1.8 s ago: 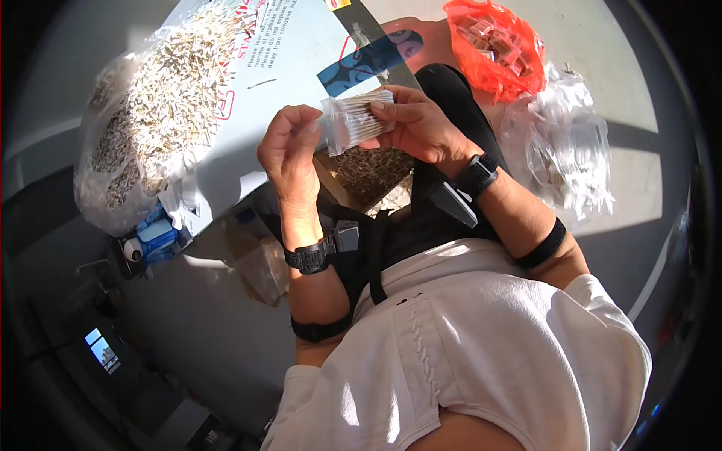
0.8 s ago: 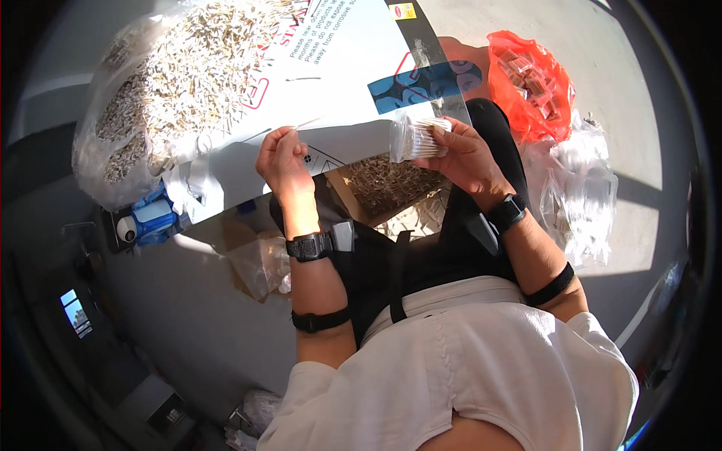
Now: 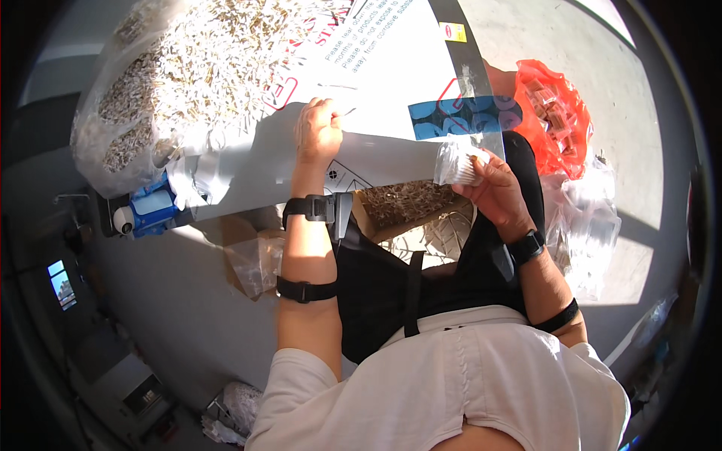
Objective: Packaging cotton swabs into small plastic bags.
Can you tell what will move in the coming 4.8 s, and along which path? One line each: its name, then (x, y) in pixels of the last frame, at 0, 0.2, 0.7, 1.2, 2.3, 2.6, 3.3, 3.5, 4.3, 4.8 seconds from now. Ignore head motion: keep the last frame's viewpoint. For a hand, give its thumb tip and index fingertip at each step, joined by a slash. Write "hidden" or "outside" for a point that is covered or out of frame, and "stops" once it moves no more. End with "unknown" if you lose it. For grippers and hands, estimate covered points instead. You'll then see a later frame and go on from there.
small clear bag of cotton swabs: (460, 165) (462, 162) (464, 165) (465, 160) (470, 166) (467, 167) (459, 167) (459, 172) (448, 192) (449, 197)
wooden cotton swab: (345, 113) (390, 171) hidden hidden hidden hidden hidden hidden hidden hidden
wooden cotton swab: (336, 86) (336, 86) (336, 86) (342, 101) (359, 171) hidden hidden hidden hidden hidden
wooden cotton swab: hidden hidden hidden hidden hidden hidden (385, 153) (401, 165) (413, 193) (439, 196)
left hand: (340, 118)/(337, 115) (375, 171)/(375, 172) (331, 87)/(334, 75) (329, 85)/(333, 87) (356, 140)/(355, 144) (282, 97)/(274, 102) (359, 166)/(360, 160) (369, 176)/(369, 172) (390, 197)/(393, 192) (422, 196)/(419, 185)
right hand: (479, 159)/(463, 147) (482, 158)/(465, 146) (483, 160)/(468, 150) (484, 157)/(466, 147) (490, 162)/(473, 150) (486, 162)/(470, 151) (482, 160)/(463, 149) (484, 163)/(464, 152) (471, 181)/(458, 171) (476, 187)/(456, 174)

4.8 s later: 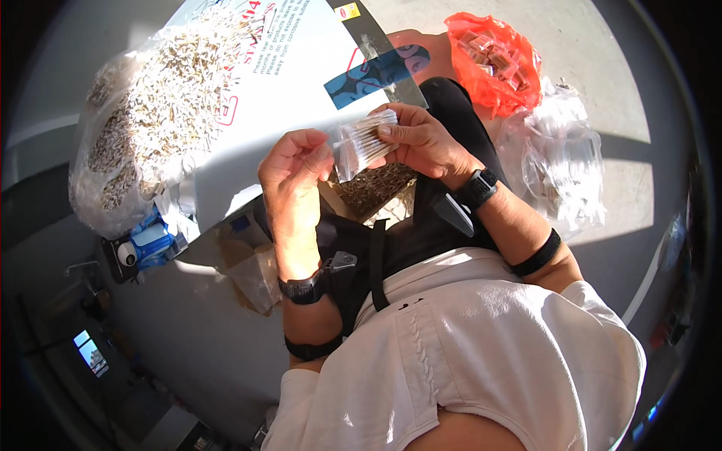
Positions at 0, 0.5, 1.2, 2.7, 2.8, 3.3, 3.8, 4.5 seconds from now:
small clear bag of cotton swabs: (364, 143) (363, 147) (363, 149) (350, 124) (354, 125) (356, 123) (360, 125) (366, 120)
left hand: (326, 144)/(325, 138) (333, 139)/(327, 133) (339, 147)/(335, 140) (334, 126)/(334, 126) (338, 124)/(340, 123) (349, 126)/(344, 119) (347, 119)/(344, 121) (363, 123)/(356, 116)
right hand: (385, 125)/(366, 122) (381, 130)/(361, 123) (381, 128)/(359, 124) (361, 125)/(350, 109) (356, 122)/(351, 113) (361, 115)/(362, 113) (363, 111)/(368, 105) (365, 125)/(359, 112)

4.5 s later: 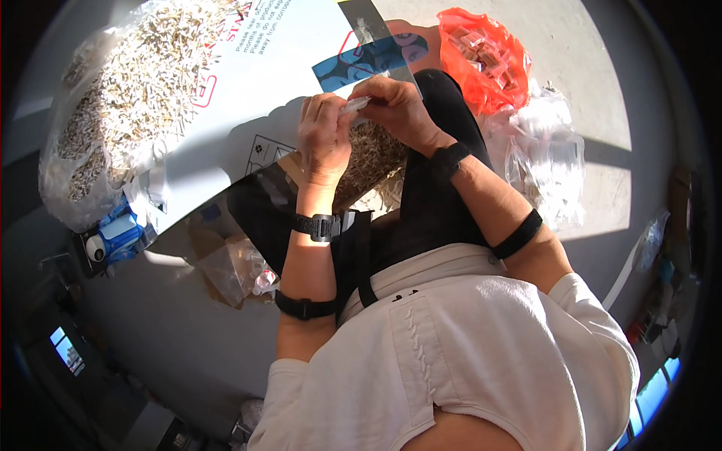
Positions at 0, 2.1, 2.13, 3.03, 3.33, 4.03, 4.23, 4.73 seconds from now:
left hand: (352, 111)/(345, 102) (332, 104)/(330, 103) (333, 105)/(331, 103) (330, 102)/(327, 103) (340, 105)/(333, 103) (345, 107)/(342, 98) (348, 106)/(345, 96) (347, 104)/(349, 103)
right hand: (354, 113)/(349, 98) (356, 94)/(361, 89) (357, 95)/(362, 90) (394, 79)/(386, 69) (362, 108)/(346, 86) (360, 105)/(352, 92) (360, 105)/(355, 95) (361, 104)/(360, 99)

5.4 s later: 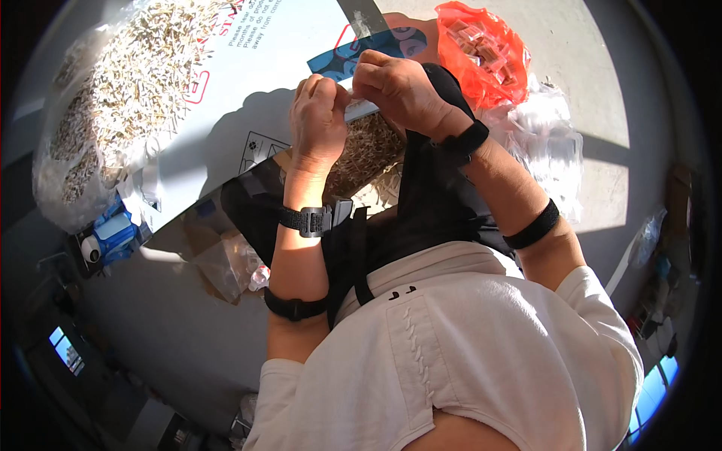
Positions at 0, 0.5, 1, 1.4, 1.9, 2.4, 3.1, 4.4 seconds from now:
small clear bag of cotton swabs: (350, 92) (350, 90) (351, 90) (347, 108) (339, 147) (329, 255) (267, 203) (315, 294)
left hand: (340, 97)/(339, 101) (343, 93)/(336, 97) (339, 90)/(334, 92) (341, 92)/(340, 91) (267, 186)/(264, 194) (295, 241)/(290, 258) (242, 235)/(248, 230) (359, 290)/(306, 285)
right hand: (358, 93)/(363, 90) (355, 93)/(363, 86) (362, 86)/(365, 82) (355, 89)/(362, 82) (358, 129)/(367, 127) (326, 226)/(332, 216) (316, 206)/(286, 171) (327, 280)/(315, 264)

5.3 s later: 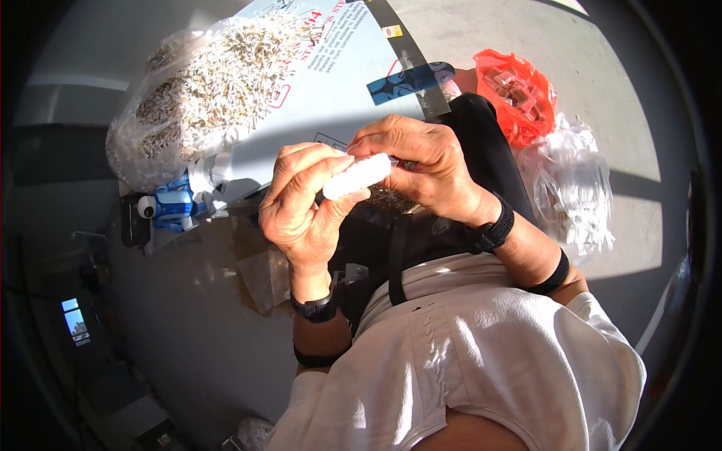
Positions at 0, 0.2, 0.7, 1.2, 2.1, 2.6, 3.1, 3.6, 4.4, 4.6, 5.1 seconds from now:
small clear bag of cotton swabs: (357, 176) (356, 174) (359, 178) (354, 173) (377, 149) (355, 156) (360, 157) (357, 156) (383, 123) (387, 126) (391, 127)
left hand: (377, 191)/(347, 155) (382, 186)/(348, 148) (389, 180)/(367, 159) (377, 181)/(345, 150) (342, 174)/(350, 136) (371, 166)/(352, 142) (381, 167)/(356, 143) (376, 162)/(355, 144) (367, 114)/(369, 108) (374, 114)/(377, 107) (377, 115)/(379, 108)
right hand: (364, 178)/(359, 152) (365, 177)/(359, 150) (371, 178)/(359, 152) (371, 171)/(362, 151) (382, 131)/(383, 141) (379, 152)/(372, 139) (367, 166)/(358, 148) (367, 166)/(359, 154) (382, 117)/(381, 111) stops

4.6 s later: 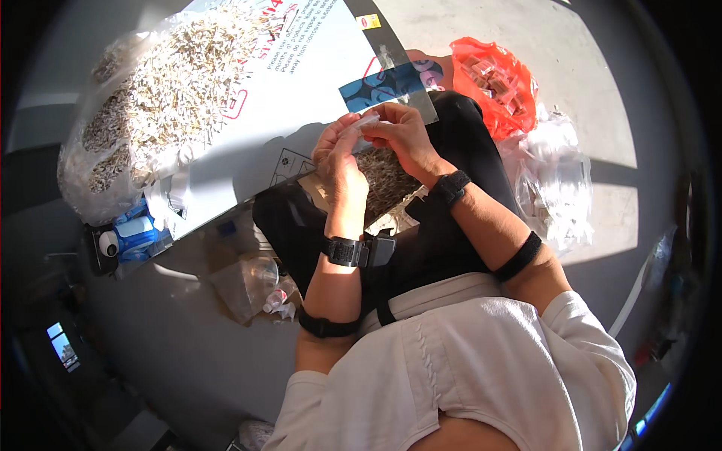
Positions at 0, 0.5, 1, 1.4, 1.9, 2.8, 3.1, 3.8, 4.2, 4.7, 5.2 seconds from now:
small clear bag of cotton swabs: (361, 130) (365, 131) (366, 127) (364, 127) (472, 86) (497, 93) (497, 93) hidden hidden hidden hidden
left hand: (350, 126)/(353, 116) (354, 125)/(356, 117) (358, 127)/(357, 122) (342, 134)/(342, 130) (340, 161)/(338, 158) unknown
right hand: (362, 125)/(361, 118) (364, 124)/(362, 119) (368, 122)/(371, 119) (380, 115)/(383, 111) (502, 86)/(497, 87) (500, 98)/(495, 97) (426, 98)/(421, 99) (371, 141)/(372, 140) (373, 140)/(375, 139) (376, 140)/(376, 140) (369, 142)/(371, 141)

